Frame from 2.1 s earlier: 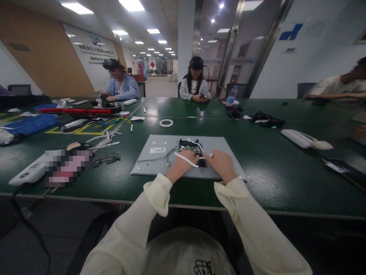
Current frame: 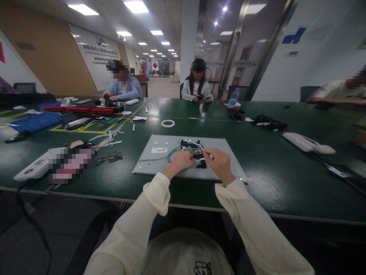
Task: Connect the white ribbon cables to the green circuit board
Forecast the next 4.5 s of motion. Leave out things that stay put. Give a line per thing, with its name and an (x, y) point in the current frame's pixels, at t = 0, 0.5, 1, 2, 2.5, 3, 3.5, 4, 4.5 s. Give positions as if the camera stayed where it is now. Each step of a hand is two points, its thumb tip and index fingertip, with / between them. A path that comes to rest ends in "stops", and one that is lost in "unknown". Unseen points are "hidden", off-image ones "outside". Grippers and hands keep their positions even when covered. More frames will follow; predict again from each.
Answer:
grey flat display panel: (190, 158) (190, 158) (190, 158) (190, 158) (190, 158) (190, 158) (190, 158) (204, 153) (239, 153)
green circuit board in black bracket: (193, 151) (193, 151) (193, 151) (193, 151) (193, 151) (193, 151) (193, 151) (202, 144) (232, 144)
white strip: (198, 149) (179, 145) (171, 149) (172, 151) (173, 151) (172, 151) (172, 151) (185, 138) hidden
white strip: (204, 159) (204, 159) (204, 159) (204, 159) (204, 159) (204, 159) (204, 159) (214, 155) (237, 155)
white strip: (196, 144) (196, 144) (196, 144) (196, 144) (196, 144) (196, 144) (196, 144) (207, 138) hidden
left hand: (193, 159)/(190, 162) (178, 138)/(179, 143) (171, 142)/(170, 145) (173, 146)/(172, 148) (174, 148)/(173, 148) (171, 146)/(170, 143) (166, 144)/(166, 141) (162, 141)/(162, 140) (166, 144)/(167, 144)
right hand: (204, 154)/(201, 154) (189, 152)/(188, 154) (179, 155)/(177, 154) (174, 158)/(174, 159) (174, 158)/(174, 159) (172, 165)/(175, 167) (169, 177)/(163, 166) (178, 158)/(174, 150) (201, 142)/(202, 138)

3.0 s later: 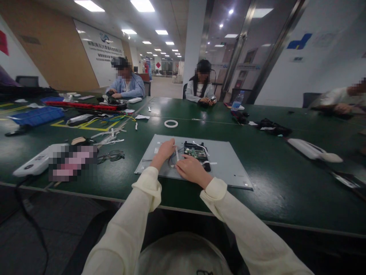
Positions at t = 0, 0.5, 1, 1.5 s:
grey flat display panel: (193, 160) (193, 160) (209, 155) (245, 157)
green circuit board in black bracket: (196, 152) (196, 152) (208, 147) (238, 148)
white strip: (177, 154) (177, 154) (191, 140) hidden
white strip: (211, 163) (211, 163) (220, 158) (243, 160)
white strip: (200, 146) (200, 146) (212, 141) hidden
left hand: (175, 147)/(174, 144) (170, 145)/(170, 141) (166, 142)/(167, 140) (171, 144)/(171, 145)
right hand: (176, 167)/(179, 169) (173, 180)/(167, 167) (182, 159)/(178, 151) (206, 144)/(206, 140)

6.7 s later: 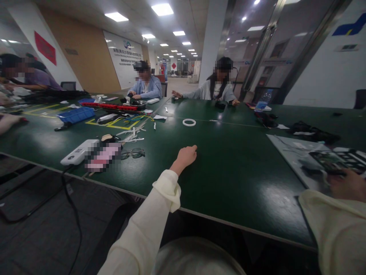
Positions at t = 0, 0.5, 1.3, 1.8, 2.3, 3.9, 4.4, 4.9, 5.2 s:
green circuit board in black bracket: hidden (302, 143) (212, 149) (213, 152) (214, 151) (213, 155) stops
white strip: hidden (277, 125) (196, 151) (194, 151) (193, 149) (190, 148) stops
white strip: hidden hidden hidden hidden hidden hidden hidden (297, 146) (216, 141)
white strip: hidden (326, 139) (220, 140) (222, 142) (221, 141) (217, 148) stops
left hand: (196, 153)/(196, 151) (196, 153)/(196, 150) (195, 141)/(197, 146) (195, 145)/(196, 144) (194, 143)/(193, 144) (207, 161)/(213, 155) stops

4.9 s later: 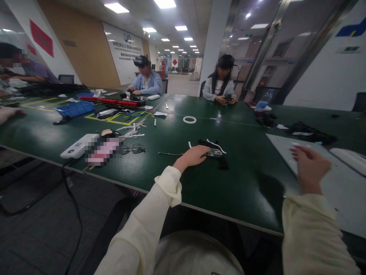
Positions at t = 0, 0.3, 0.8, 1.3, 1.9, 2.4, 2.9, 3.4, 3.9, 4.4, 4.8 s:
grey flat display panel: (329, 177) (329, 177) (329, 177) (329, 177) (329, 177) (329, 177) (329, 177) (299, 169) (259, 162) (239, 162) (224, 162)
green circuit board in black bracket: (212, 153) (212, 153) (212, 153) (212, 153) (212, 153) (212, 153) (213, 152) (214, 141) (211, 137) (211, 138) (214, 142)
white strip: (190, 145) (190, 145) (190, 145) (190, 145) (190, 145) (190, 145) (190, 142) (188, 138) hidden hidden hidden
white strip: (296, 145) (217, 138) (193, 158) (194, 156) (196, 158) (196, 157) (195, 156) (192, 151) stops
white strip: (217, 145) (217, 145) (217, 145) (217, 145) (217, 145) (217, 145) (217, 143) (219, 132) (217, 129) (218, 130) (221, 135)
left hand: (206, 157)/(212, 152) (206, 158)/(211, 153) (205, 159)/(211, 153) (206, 159)/(212, 155) (206, 159)/(211, 149) (206, 158)/(211, 150) (206, 156)/(213, 148) (206, 149)/(210, 134) (204, 146)/(207, 131) (204, 146)/(207, 131) (206, 150)/(210, 135)
right hand: (294, 151)/(293, 146) (225, 142)/(221, 139) (200, 160)/(193, 154) (197, 157)/(195, 149) (248, 145)/(253, 140) (274, 160)/(279, 156) (270, 156)/(271, 152) (253, 153)/(247, 153) (231, 163)/(223, 162) (224, 176)/(216, 168) (218, 186)/(208, 178)

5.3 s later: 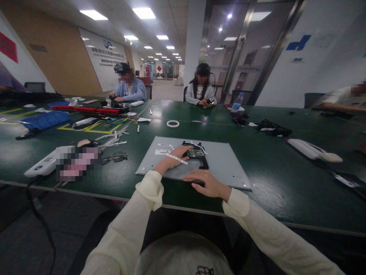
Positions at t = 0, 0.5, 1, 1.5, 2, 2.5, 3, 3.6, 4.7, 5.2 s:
white strip: (172, 147) (171, 147) (172, 148) (177, 154) (177, 154) (177, 154) (177, 152) stops
white strip: (176, 157) (176, 159) (176, 158) (166, 149) (165, 149) (167, 148) (173, 151) (189, 156) stops
left hand: (187, 159)/(194, 148) (187, 160)/(194, 153) (187, 160)/(193, 155) (174, 144)/(176, 139) (173, 149)/(173, 144) (175, 147)/(176, 144) (181, 146)/(183, 141) (197, 152)/(200, 148) (195, 150)/(198, 144) (195, 150)/(197, 142)
right hand: (192, 185)/(183, 181) (193, 185)/(183, 181) (192, 185)/(184, 183) (194, 179)/(187, 177) (207, 149)/(205, 145) (206, 152)/(203, 148) (205, 152)/(202, 149) (205, 153)/(202, 149) (208, 152)/(205, 150) (208, 147)/(207, 147)

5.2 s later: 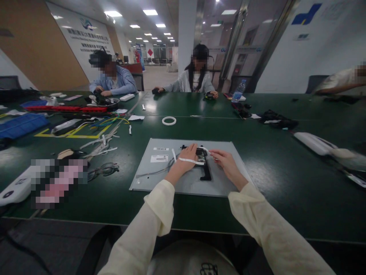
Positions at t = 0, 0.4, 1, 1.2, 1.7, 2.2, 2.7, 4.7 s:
white strip: (174, 154) (174, 154) (174, 154) (174, 154) (174, 154) (174, 154) (175, 160) (173, 162)
white strip: (192, 161) (190, 160) (191, 159) (191, 160) (191, 159) (191, 159) (162, 153) (161, 155)
white strip: (205, 149) (201, 144) (203, 153) (204, 155) stops
left hand: (195, 155)/(198, 145) (195, 155)/(195, 140) (196, 156)/(199, 150) (196, 156)/(198, 150) (196, 157)/(198, 151) (196, 156)/(198, 151) (173, 151)/(173, 148) (175, 157)/(175, 154)
right hand: (211, 153)/(209, 152) (211, 153)/(209, 151) (209, 157)/(208, 157) (210, 157)/(208, 155) (208, 159)/(210, 154) (210, 160)/(207, 153) (197, 176)/(191, 166) (186, 183)/(179, 170)

